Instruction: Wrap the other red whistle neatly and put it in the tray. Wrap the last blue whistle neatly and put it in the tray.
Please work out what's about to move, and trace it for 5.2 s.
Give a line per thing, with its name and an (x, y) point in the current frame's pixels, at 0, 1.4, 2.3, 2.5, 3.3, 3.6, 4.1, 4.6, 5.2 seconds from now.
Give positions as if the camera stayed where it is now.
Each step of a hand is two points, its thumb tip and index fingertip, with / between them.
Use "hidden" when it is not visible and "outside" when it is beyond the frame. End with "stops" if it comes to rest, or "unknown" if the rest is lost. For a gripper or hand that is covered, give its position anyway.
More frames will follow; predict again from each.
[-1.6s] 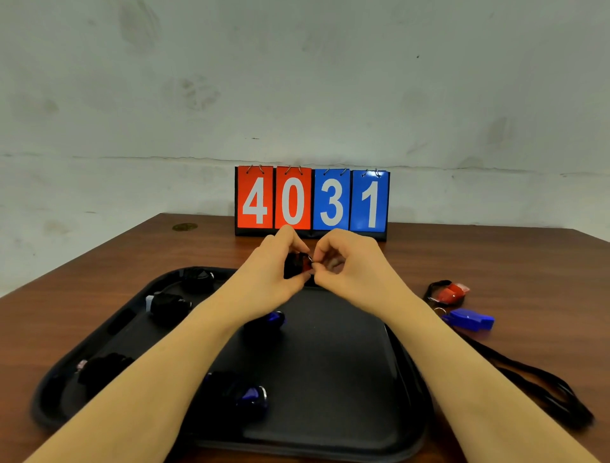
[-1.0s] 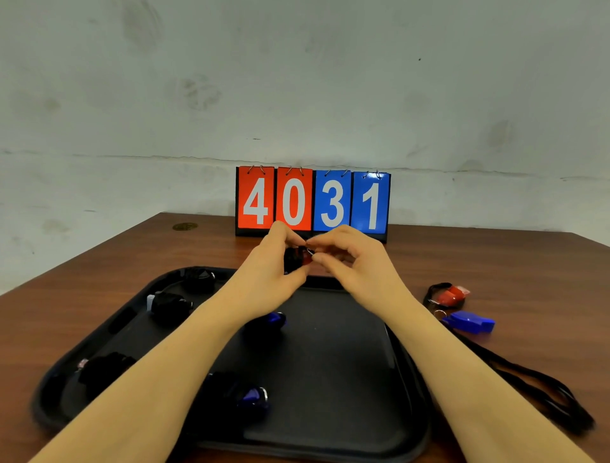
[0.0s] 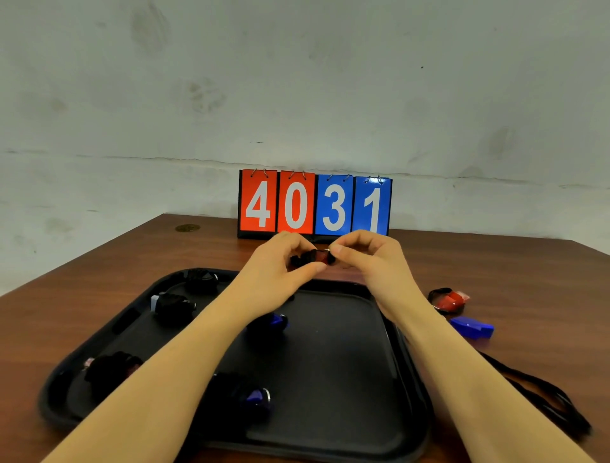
red whistle with black lanyard: (315, 258) (348, 290) (342, 293) stops
blue whistle with black lanyard: (471, 328) (471, 328) (461, 324) (460, 324) (426, 273) (376, 242) (343, 229) (324, 229) (308, 231)
left hand: (326, 262)/(320, 248) (340, 297)/(343, 274) (429, 315)/(431, 310) (436, 316)/(434, 309) (418, 287)/(417, 262) (367, 252)/(368, 234) (326, 226)/(328, 219) (308, 227)/(314, 218) (290, 225)/(296, 217)
right hand: (332, 248)/(328, 245) (359, 279)/(355, 277) (458, 325)/(435, 309) (464, 326)/(441, 304) (417, 264)/(416, 234) (375, 231)/(383, 216) (343, 222)/(352, 213) (340, 232)/(347, 219) (379, 225)/(356, 219)

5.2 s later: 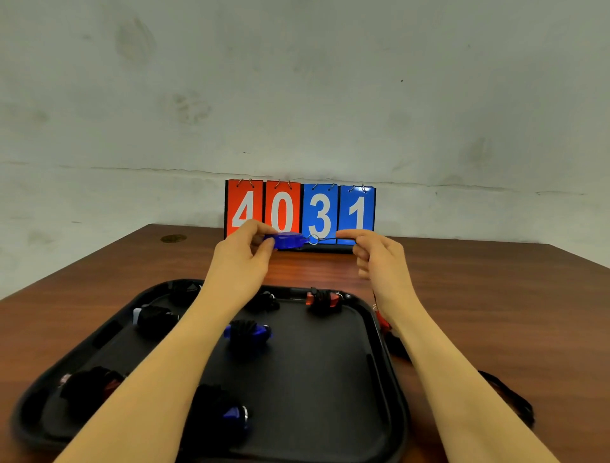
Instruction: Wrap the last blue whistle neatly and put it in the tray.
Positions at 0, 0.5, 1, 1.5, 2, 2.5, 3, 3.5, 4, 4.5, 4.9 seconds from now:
blue whistle with black lanyard: (290, 242) (297, 224) (294, 246) (314, 271) (329, 287) (317, 237) (304, 235) (320, 261) (331, 270) (303, 234) (295, 244)
left hand: (272, 235)/(277, 228) (279, 233)/(279, 223) (284, 244)/(282, 237) (299, 262)/(308, 247) (310, 278)/(313, 265) (295, 245)/(294, 229) (285, 238)/(284, 230) (299, 257)/(301, 249) (310, 268)/(312, 262) (283, 238)/(285, 231) (277, 240)/(277, 236)
right hand: (359, 234)/(337, 229) (355, 235)/(354, 232) (287, 275)/(279, 264) (308, 253)/(302, 247) (322, 249)/(319, 241) (311, 256)/(307, 253) (305, 250)/(304, 262) (332, 234)/(321, 234) (332, 237)/(332, 228) (300, 260)/(290, 269) (314, 249)/(313, 269)

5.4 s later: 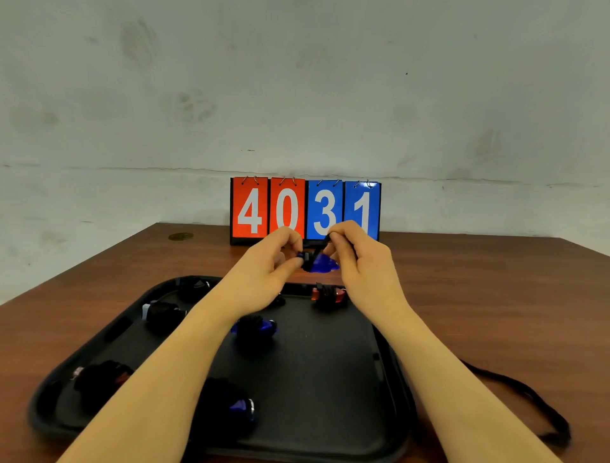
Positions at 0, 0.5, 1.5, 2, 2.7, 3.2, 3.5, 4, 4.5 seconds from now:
blue whistle with black lanyard: (319, 262) (332, 268) (304, 243) (314, 258) (328, 259) (311, 235) (298, 240) (309, 253) (326, 258)
left hand: (302, 257)/(304, 251) (311, 264)/(315, 257) (290, 241)/(293, 234) (299, 249)/(304, 240) (305, 258)/(312, 246) (287, 240)/(290, 227) (278, 237)/(279, 227) (289, 250)/(296, 242) (304, 256)/(310, 246)
right hand: (332, 236)/(324, 238) (339, 234)/(338, 231) (321, 243)/(315, 248) (321, 247)/(315, 239) (334, 241)/(330, 234) (310, 259)/(306, 266) (308, 262)/(303, 271) (324, 241)/(318, 236) (337, 235)/(335, 229)

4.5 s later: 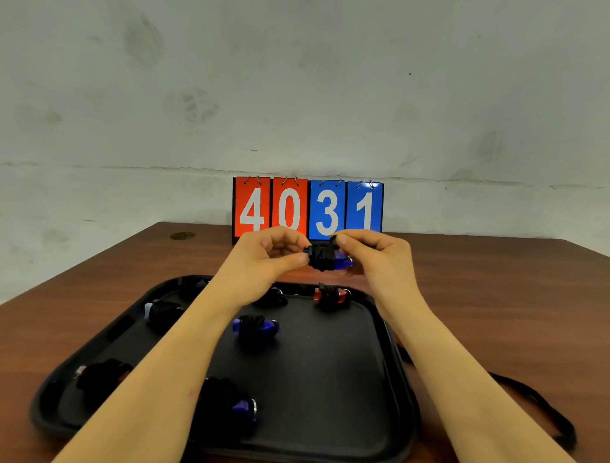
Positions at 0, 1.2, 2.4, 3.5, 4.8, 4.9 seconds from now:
blue whistle with black lanyard: (329, 258) (316, 241) (298, 256) (310, 254) (303, 253) (303, 253)
left hand: (307, 256)/(313, 246) (301, 235)/(302, 238) (312, 265)/(306, 247) (323, 266)/(320, 225) (308, 251)/(318, 238) (308, 253)/(317, 241)
right hand: (340, 235)/(338, 229) (324, 239)/(316, 248) (313, 255)/(312, 249) (319, 246)/(322, 243) (327, 251)/(319, 240) (325, 251)/(316, 242)

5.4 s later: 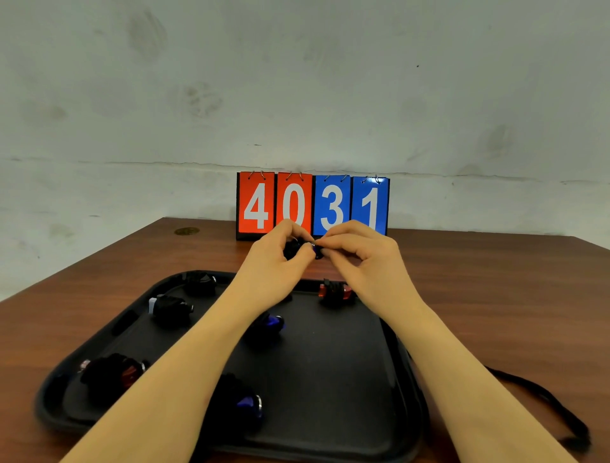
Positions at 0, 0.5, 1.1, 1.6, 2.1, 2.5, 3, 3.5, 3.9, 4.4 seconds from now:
left hand: (311, 241)/(314, 237) (312, 247)/(313, 245) (308, 243)/(309, 244) (309, 247)/(310, 244) (312, 245)/(312, 243) (317, 247)/(317, 246) (323, 250)/(325, 244) (321, 249)/(325, 246) (330, 261)/(327, 240) (326, 259)/(323, 240)
right hand: (326, 247)/(316, 235) (322, 254)/(315, 248) (319, 253)/(308, 246) (317, 256)/(311, 250) (320, 251)/(313, 245) (321, 257)/(318, 250) (324, 261)/(326, 253) (322, 260)/(324, 253) (325, 249)/(331, 246) (324, 247)/(323, 246)

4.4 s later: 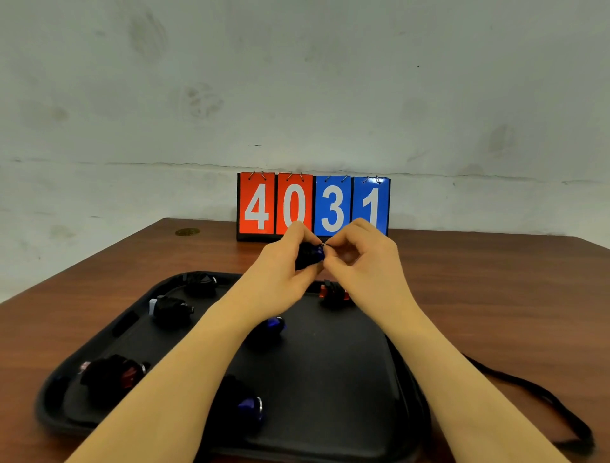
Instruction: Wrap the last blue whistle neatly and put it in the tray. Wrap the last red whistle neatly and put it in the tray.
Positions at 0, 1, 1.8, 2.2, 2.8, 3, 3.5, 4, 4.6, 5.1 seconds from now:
blue whistle with black lanyard: (310, 254) (311, 257) (316, 250) (329, 243) (350, 314) (347, 338) (352, 340) (346, 338) (339, 335) (339, 335)
red whistle with black lanyard: hidden hidden hidden hidden hidden hidden hidden (412, 322) (416, 312) (361, 264)
left hand: (327, 261)/(324, 242) (330, 262)/(329, 250) (330, 255)/(321, 230) (344, 251)/(329, 235) (352, 321)/(356, 294) (342, 336)/(348, 308) (359, 332)/(350, 282) (402, 308)/(413, 292) (419, 307)/(420, 291) (349, 260)/(350, 248)
right hand: (325, 248)/(324, 248) (324, 251)/(324, 249) (337, 228)/(342, 229) (350, 219)/(353, 223) (366, 282)/(368, 286) (357, 304)/(363, 310) (390, 300)/(376, 290) (421, 321)/(422, 305) (409, 316)/(415, 304) (360, 260)/(362, 262)

